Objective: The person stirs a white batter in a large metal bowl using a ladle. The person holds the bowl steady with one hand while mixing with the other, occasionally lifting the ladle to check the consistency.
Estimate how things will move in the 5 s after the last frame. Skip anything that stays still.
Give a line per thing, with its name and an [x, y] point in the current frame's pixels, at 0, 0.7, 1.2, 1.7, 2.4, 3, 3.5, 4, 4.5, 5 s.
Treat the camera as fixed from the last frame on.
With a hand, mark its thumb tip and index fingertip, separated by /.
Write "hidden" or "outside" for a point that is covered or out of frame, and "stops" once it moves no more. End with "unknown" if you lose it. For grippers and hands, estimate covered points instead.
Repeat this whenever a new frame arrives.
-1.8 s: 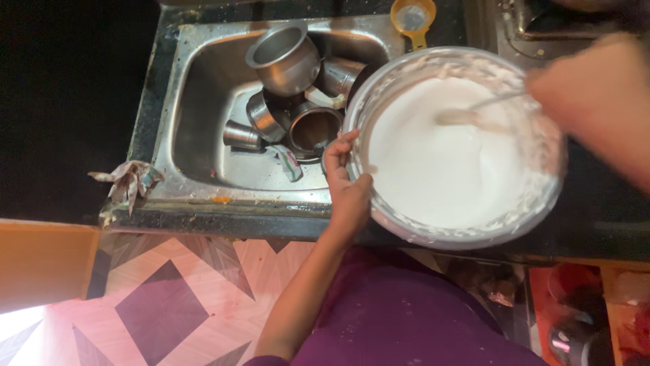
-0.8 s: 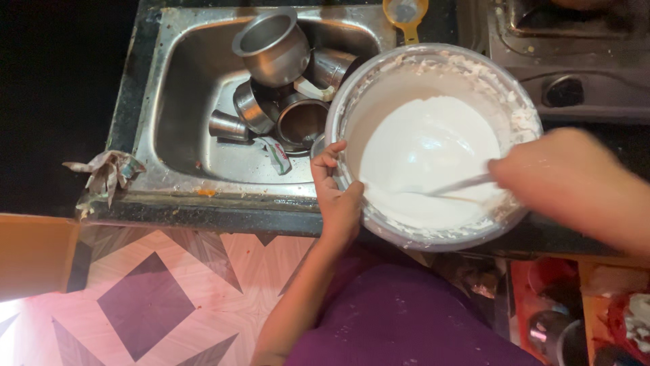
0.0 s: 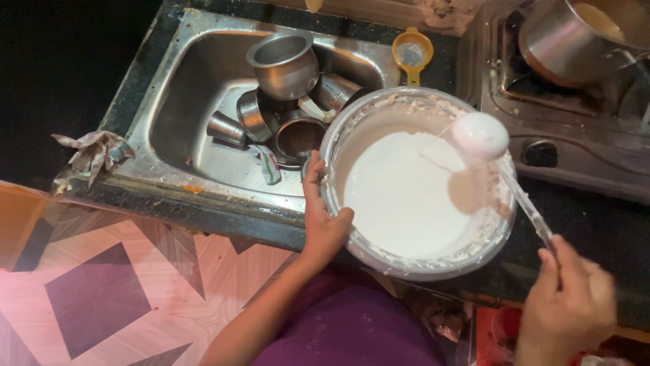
long-handled metal ladle: [511, 183] [518, 189] [455, 191] [465, 173] [530, 168] [464, 199] [459, 170] [525, 174] [494, 190] [442, 187]
left hand: [345, 209]/[323, 161] [347, 168]/[333, 131] [354, 170]/[337, 141] [347, 167]/[340, 144] [345, 175]/[343, 153] [346, 175]/[343, 150] [345, 177]/[341, 153] stops
right hand: [545, 258]/[558, 248] [588, 217]/[576, 206] [490, 203]/[479, 196] [522, 229]/[526, 221] [589, 256]/[598, 251] [493, 218]/[488, 210] [518, 226]/[524, 219] [575, 262]/[582, 255] [532, 215]/[535, 208] [493, 221]/[498, 208]

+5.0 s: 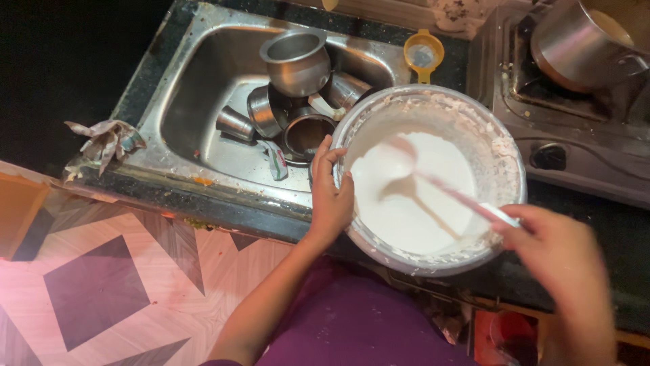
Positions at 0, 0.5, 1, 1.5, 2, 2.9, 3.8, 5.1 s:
long-handled metal ladle: [447, 189] [446, 218] [485, 201] [498, 183] [462, 187] [459, 186] [469, 171] [430, 163]
left hand: [346, 175]/[344, 151] [349, 173]/[342, 141] [350, 171]/[340, 136] [351, 171]/[341, 137] [347, 170]/[337, 136] [348, 175]/[333, 139] [351, 179]/[334, 141] [363, 188]/[349, 138]
right hand: [497, 224]/[502, 212] [461, 231]/[467, 224] [499, 222]/[510, 216] [522, 212]/[534, 206] [514, 215]/[518, 206] [481, 209]/[487, 208] [506, 195]/[513, 187] [461, 169]/[465, 172]

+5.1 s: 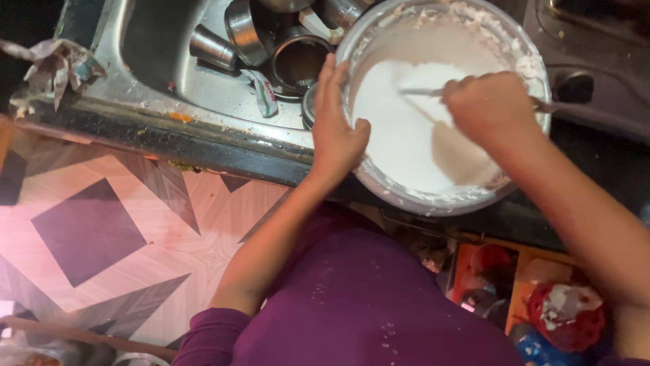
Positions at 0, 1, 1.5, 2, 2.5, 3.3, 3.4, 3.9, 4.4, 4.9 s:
long-handled metal ladle: [432, 93] [460, 153] [408, 130] [427, 81] [491, 103] [439, 72] [416, 100] [449, 78] [486, 118] [461, 150]
left hand: [357, 121]/[344, 61] [350, 115]/[341, 57] [346, 117]/[341, 57] [343, 113]/[344, 57] [354, 115]/[355, 57] [351, 116]/[346, 55] [349, 118]/[345, 57] [350, 118]/[346, 58] [353, 114]/[353, 56] [349, 118]/[347, 60]
right hand: [466, 98]/[470, 102] [499, 155]/[498, 158] [440, 138]/[440, 140] [458, 88]/[455, 94] [521, 91]/[518, 97] [474, 73]/[472, 80] [448, 110]/[447, 112] [478, 69]/[479, 76] [520, 107]/[515, 119] [496, 136]/[493, 141]

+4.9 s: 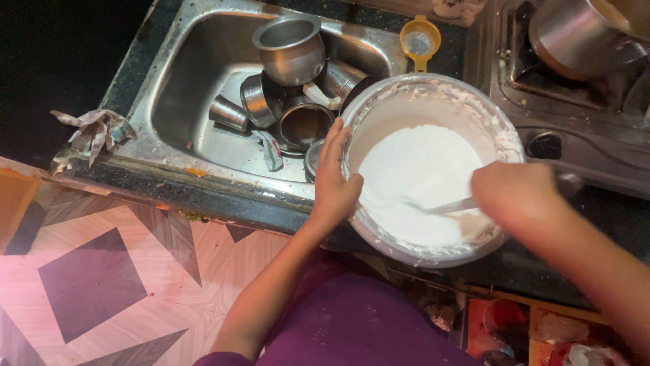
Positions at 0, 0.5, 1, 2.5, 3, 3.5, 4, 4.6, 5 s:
long-handled metal ladle: [457, 205] [413, 193] [421, 151] [404, 202] [465, 217] [474, 204] [418, 207] [413, 181] [449, 134]
left hand: [351, 177]/[348, 128] [349, 176]/[347, 130] [353, 172]/[356, 131] [354, 178]/[359, 156] [346, 181]/[351, 164] [358, 189]/[346, 142] [356, 192]/[348, 147] [351, 182]/[351, 149] [356, 178]/[356, 144]
right hand: [488, 192]/[487, 197] [450, 194]/[445, 194] [450, 164]/[445, 162] [442, 219]/[439, 217] [492, 206]/[495, 208] [494, 184]/[496, 208] [446, 186]/[459, 211] [431, 154]/[444, 180] [457, 96]/[457, 127]

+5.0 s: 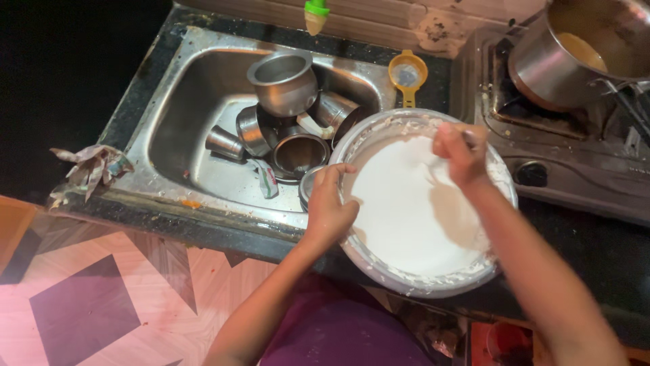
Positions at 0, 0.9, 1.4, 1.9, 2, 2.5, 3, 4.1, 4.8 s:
long-handled metal ladle: [439, 160] [424, 202] [410, 173] [410, 156] [392, 180] [413, 154] [441, 153] [452, 174] [431, 144]
left hand: [350, 203]/[350, 170] [348, 205]/[349, 178] [349, 200]/[347, 174] [348, 201]/[345, 171] [348, 203]/[345, 173] [351, 205]/[348, 174] [357, 206]/[356, 175] [364, 200]/[365, 171] [358, 187]/[358, 158]
right hand: [445, 124]/[446, 153] [456, 140]/[461, 175] [458, 117]/[448, 157] [417, 126]/[419, 157] [418, 135]/[420, 170] [424, 123]/[424, 154] [426, 135]/[437, 161] [443, 127]/[458, 155] [458, 95]/[452, 133]

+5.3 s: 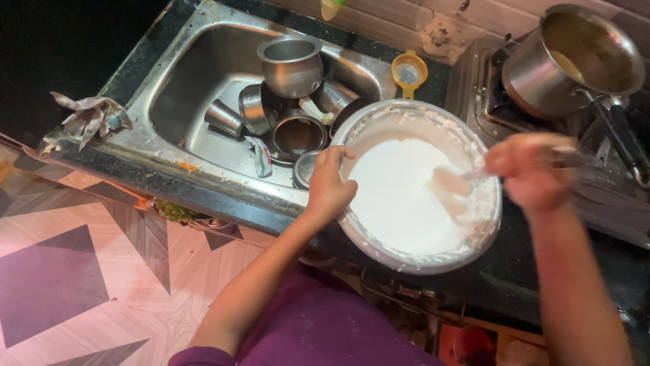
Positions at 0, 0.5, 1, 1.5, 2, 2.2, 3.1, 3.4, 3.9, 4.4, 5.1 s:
long-handled metal ladle: [479, 174] [483, 170] [487, 170] [482, 172] [431, 203] [425, 202] [532, 140] [539, 141] [547, 138] [524, 145] [425, 206]
left hand: [347, 185]/[349, 156] [345, 191]/[345, 163] [342, 195]/[342, 167] [342, 193]/[343, 166] [344, 195]/[344, 168] [345, 193]/[345, 166] [343, 192]/[342, 166] [342, 193]/[341, 166] [342, 193]/[340, 167] stops
right hand: [544, 148]/[526, 177] [629, 179]/[584, 199] [649, 178]/[606, 199] [606, 157]/[562, 187] [496, 143]/[479, 180] [513, 142]/[490, 178] outside/[647, 190] outside/[649, 196] outside/[644, 189] outside/[618, 194] [516, 139]/[491, 177]

